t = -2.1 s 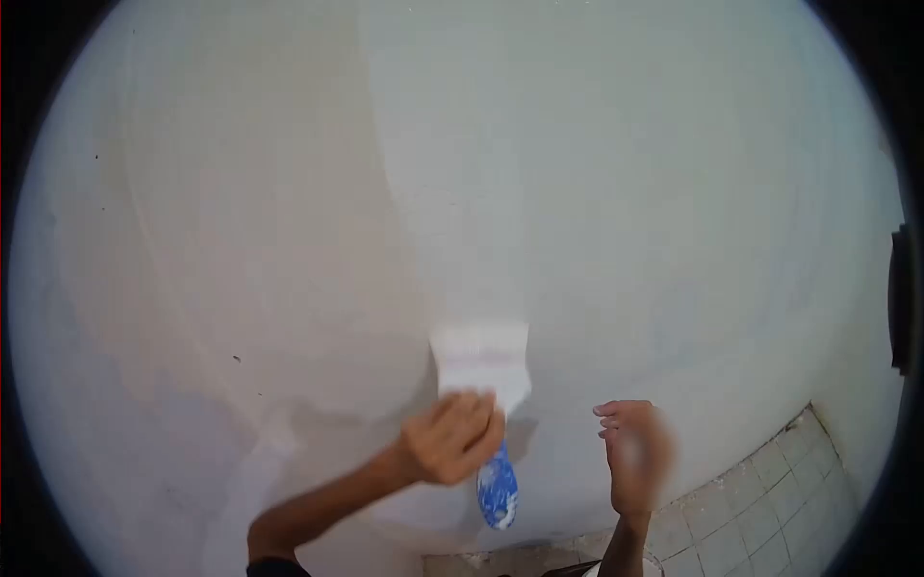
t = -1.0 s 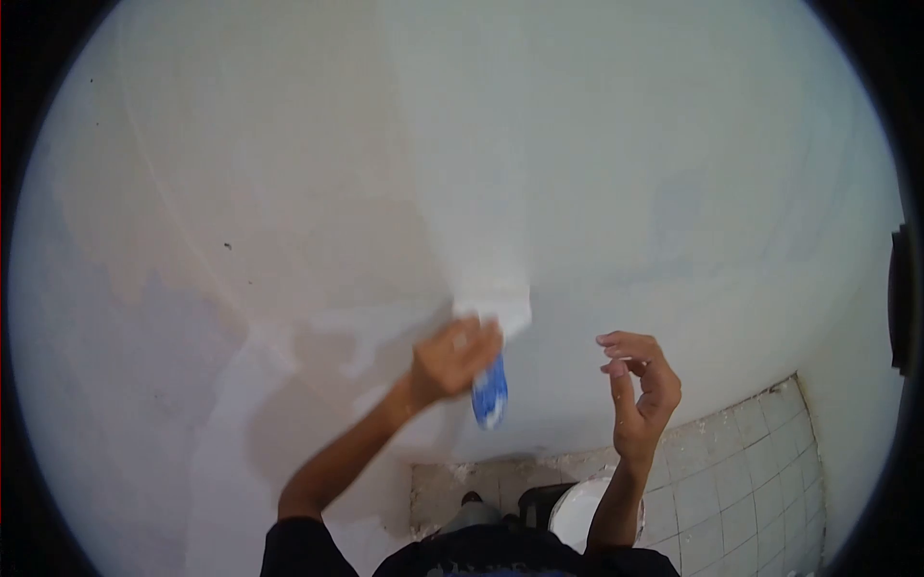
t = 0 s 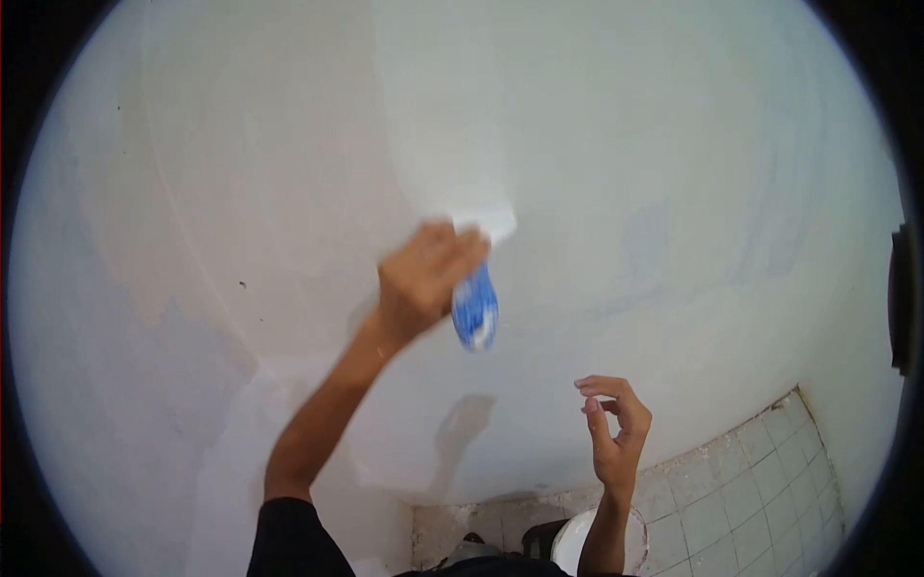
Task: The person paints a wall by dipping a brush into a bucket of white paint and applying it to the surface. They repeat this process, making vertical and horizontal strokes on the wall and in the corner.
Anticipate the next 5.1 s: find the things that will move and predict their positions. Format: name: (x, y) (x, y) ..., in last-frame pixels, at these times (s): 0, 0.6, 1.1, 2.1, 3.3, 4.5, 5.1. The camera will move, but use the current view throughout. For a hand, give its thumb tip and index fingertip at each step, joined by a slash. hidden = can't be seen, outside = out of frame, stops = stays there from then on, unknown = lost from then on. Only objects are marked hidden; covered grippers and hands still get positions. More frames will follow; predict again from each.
wide paintbrush with blue handle: (474, 263) (503, 324) outside (496, 389) hidden hidden hidden
left hand: (468, 259)/(481, 242) (496, 332)/(514, 321) outside (485, 402)/(499, 383) (321, 199)/(313, 214) (320, 215)/(315, 223) (321, 209)/(315, 221)
right hand: (595, 397)/(588, 392) (598, 396)/(592, 389) (598, 394)/(592, 385) (518, 405)/(511, 384) unknown

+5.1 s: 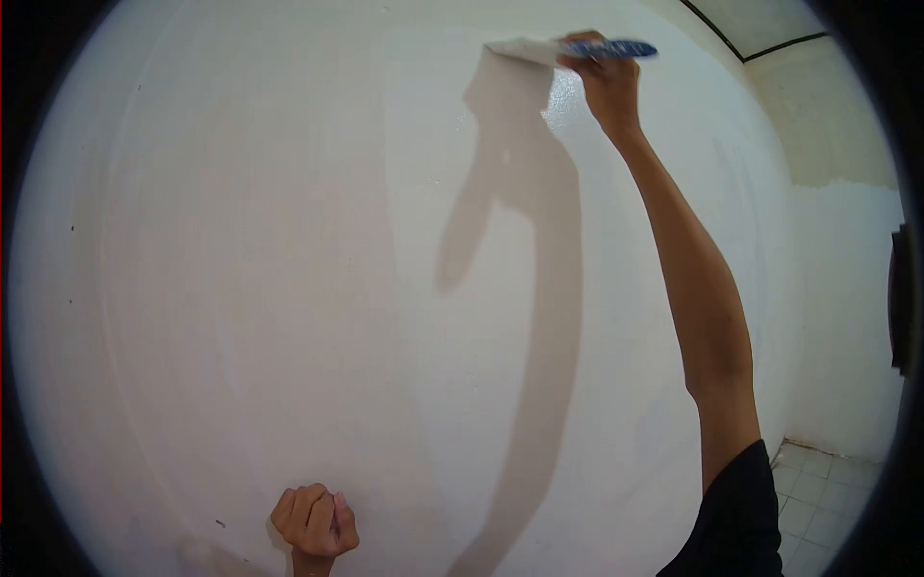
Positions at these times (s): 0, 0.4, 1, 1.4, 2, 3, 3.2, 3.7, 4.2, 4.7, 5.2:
wide paintbrush with blue handle: (569, 50) (631, 306) (419, 3) (492, 516) (513, 421) (523, 471) (461, 170) (500, 423) outside outside outside
left hand: (331, 495)/(327, 507) (328, 491)/(325, 506) (329, 489)/(322, 512) (328, 487)/(320, 509) (329, 483)/(322, 500) (324, 484)/(317, 505) (325, 484)/(317, 504) (324, 485)/(316, 506) (324, 485)/(317, 507) outside outside
right hand: (561, 55)/(565, 42) (612, 313)/(616, 301) (406, 8)/outside (492, 519)/(484, 520) (503, 422)/(494, 413) (513, 470)/(504, 462) (449, 190)/(438, 158) (498, 422)/(479, 415) outside outside outside

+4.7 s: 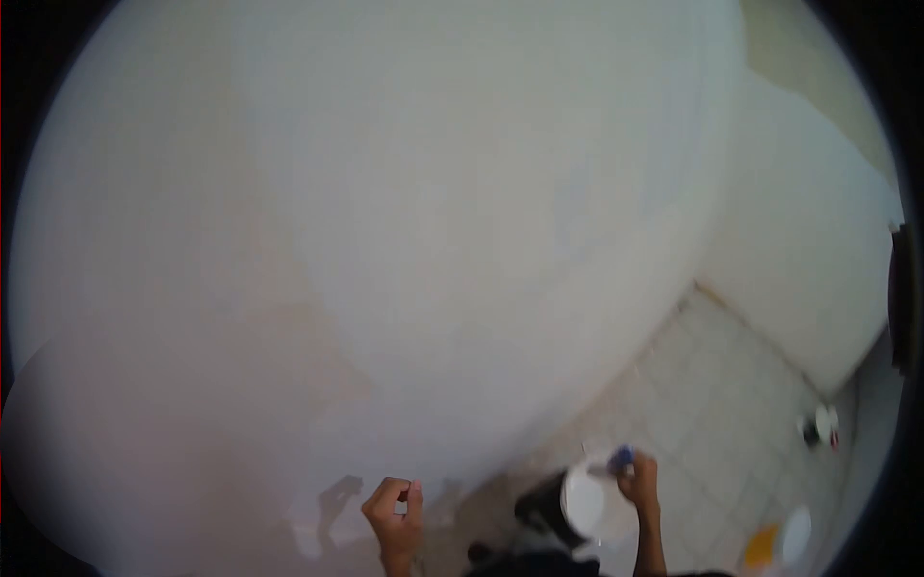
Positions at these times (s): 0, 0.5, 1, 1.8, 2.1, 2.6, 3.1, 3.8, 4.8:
wide paintbrush with blue handle: (614, 464) (587, 464) (568, 483) (609, 484) (631, 503) (625, 510) (621, 511) (623, 503) (628, 475)
left hand: (414, 483)/(410, 493) (392, 463)/(389, 470) (443, 482)/(441, 484) (456, 475)/(452, 476) (467, 473)/(465, 474) (462, 468)/(459, 469) (456, 471)/(452, 473) (455, 477)/(453, 477) (447, 483)/(444, 482)
right hand: (619, 467)/(617, 465) (584, 466)/(590, 458) (564, 485)/(571, 480) (607, 480)/(609, 483) (631, 502)/(634, 504) (627, 508)/(629, 509) (624, 509)/(625, 511) (626, 502)/(626, 504) (639, 474)/(632, 475)

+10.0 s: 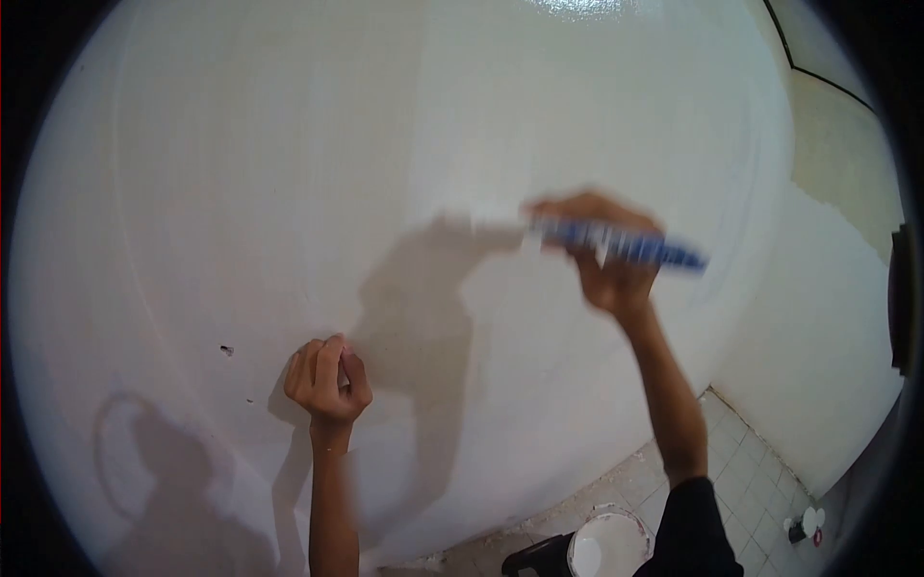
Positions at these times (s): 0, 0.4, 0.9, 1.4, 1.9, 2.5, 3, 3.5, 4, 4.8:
wide paintbrush with blue handle: (552, 231) (572, 114) (494, 460) (536, 248) (490, 472) (501, 437) (513, 397) (535, 353) outside (583, 275)
right hand: (551, 226)/(541, 215) (568, 126)/(570, 103) (486, 464)/(487, 461) (520, 271)/(527, 245) (485, 479)/(477, 470) outside (507, 406)/(497, 406) (548, 347)/(530, 344) unknown

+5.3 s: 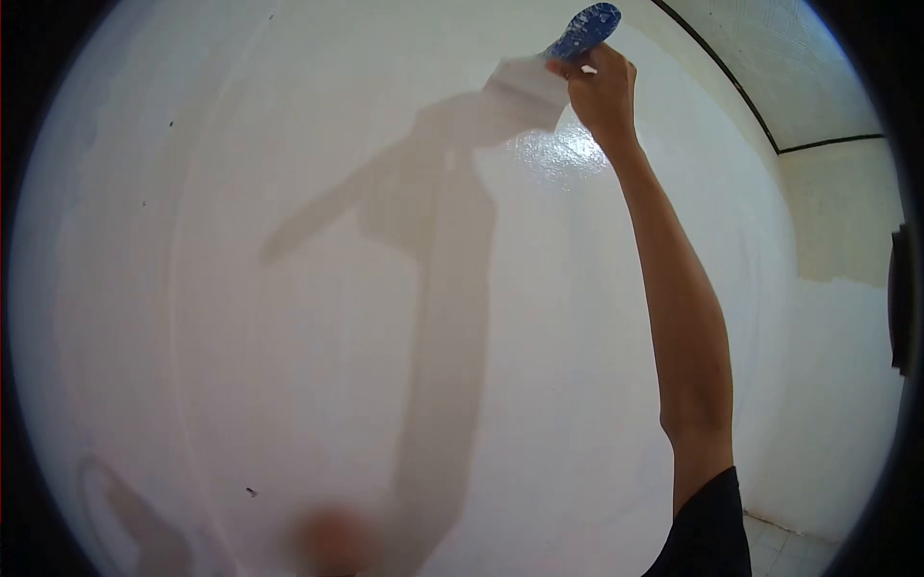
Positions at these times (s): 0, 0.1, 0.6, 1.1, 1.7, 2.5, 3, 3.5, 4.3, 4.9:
wide paintbrush with blue handle: (550, 61) (551, 43) (564, 89) outside (570, 188) outside hidden hidden hidden outside
left hand: (345, 519)/(348, 517) (346, 519)/(347, 518) (345, 518)/(345, 512) (344, 512)/(346, 512) (345, 512)/(348, 510) outside unknown
right hand: (561, 61)/(562, 57) (568, 47)/(565, 40) (570, 87)/(564, 78) (517, 575)/(515, 572) (581, 173)/(586, 158) outside unknown

